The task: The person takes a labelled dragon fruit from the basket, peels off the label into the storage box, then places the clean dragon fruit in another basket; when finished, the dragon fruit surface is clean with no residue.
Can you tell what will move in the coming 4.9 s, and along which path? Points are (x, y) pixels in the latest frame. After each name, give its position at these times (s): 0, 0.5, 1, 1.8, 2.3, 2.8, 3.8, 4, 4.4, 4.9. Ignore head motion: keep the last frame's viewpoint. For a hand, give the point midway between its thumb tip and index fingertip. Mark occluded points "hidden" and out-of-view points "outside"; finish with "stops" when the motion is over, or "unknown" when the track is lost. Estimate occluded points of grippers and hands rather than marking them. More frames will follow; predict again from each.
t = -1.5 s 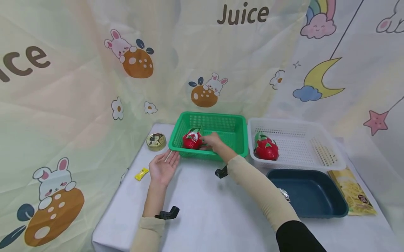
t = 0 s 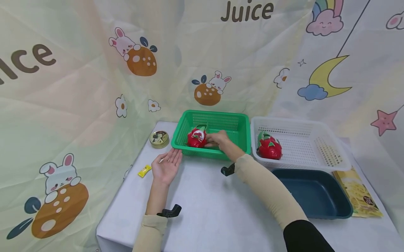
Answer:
red dragon fruit: (197, 138) (199, 136) (202, 134) (214, 146) (223, 159) (229, 176) (231, 196) (232, 196) (230, 191) (231, 192)
red and white fruit label: (199, 134) (201, 131) (205, 130) (219, 142) (228, 156) (235, 175) (236, 199) (236, 197) (232, 189) (232, 189)
left hand: (171, 151) (171, 151) (171, 151) (173, 149) (173, 150) (175, 150) (187, 154) (192, 155) (207, 160) (216, 167)
right hand: (209, 136) (210, 134) (215, 132) (229, 141) (239, 153) (246, 170) (248, 192) (249, 192) (247, 189) (251, 180)

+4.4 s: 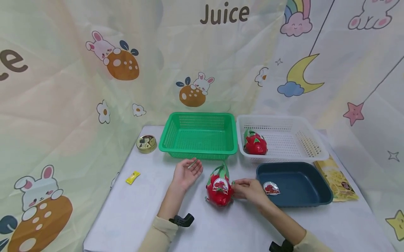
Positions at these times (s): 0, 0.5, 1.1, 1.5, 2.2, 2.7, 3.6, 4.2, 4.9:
left hand: (195, 160) (204, 167) (209, 166) (210, 168) (208, 167) (207, 167) (207, 166) (203, 164) (202, 163)
right hand: (236, 186) (239, 176) (233, 177) (232, 179) (228, 183) stops

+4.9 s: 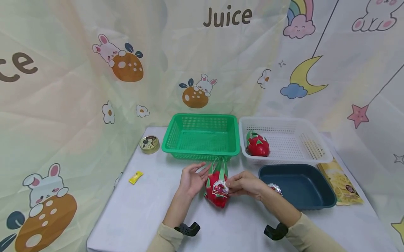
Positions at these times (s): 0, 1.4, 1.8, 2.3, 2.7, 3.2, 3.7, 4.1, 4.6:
red and white fruit label: (220, 189) (221, 188) (219, 186) (234, 181) (243, 176) (258, 177) (277, 178) (284, 179) (286, 186)
right hand: (227, 185) (227, 184) (226, 183) (241, 177) (251, 173) (267, 173) (284, 173) (291, 174) (291, 180)

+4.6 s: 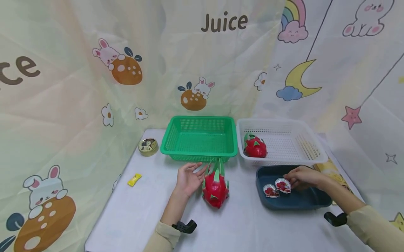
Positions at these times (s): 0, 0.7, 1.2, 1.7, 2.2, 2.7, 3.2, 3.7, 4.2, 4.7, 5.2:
red dragon fruit: (215, 189) (215, 189) (215, 189) (215, 189) (215, 189) (215, 189) (215, 189) (215, 189) (216, 188) (220, 191) (225, 191)
left hand: (200, 164) (200, 164) (200, 164) (200, 164) (201, 164) (201, 164) (202, 164) (202, 164) (202, 164) (204, 165) (209, 164)
right hand: (288, 180) (290, 183) (291, 183) (291, 178) (284, 171) (261, 171) (242, 174) (230, 180) (229, 182) (233, 184) (238, 185)

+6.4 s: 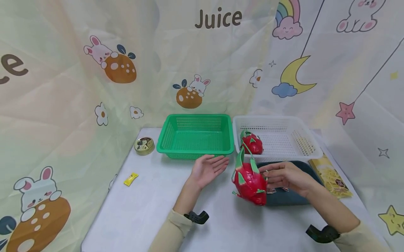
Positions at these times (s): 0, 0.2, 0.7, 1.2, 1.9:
red dragon fruit: (250, 183) (258, 172) (275, 151) (281, 139) (280, 142)
left hand: (220, 156) (224, 155) (234, 156) (238, 153) (238, 153)
right hand: (265, 173) (274, 164) (290, 142) (295, 132) (290, 136)

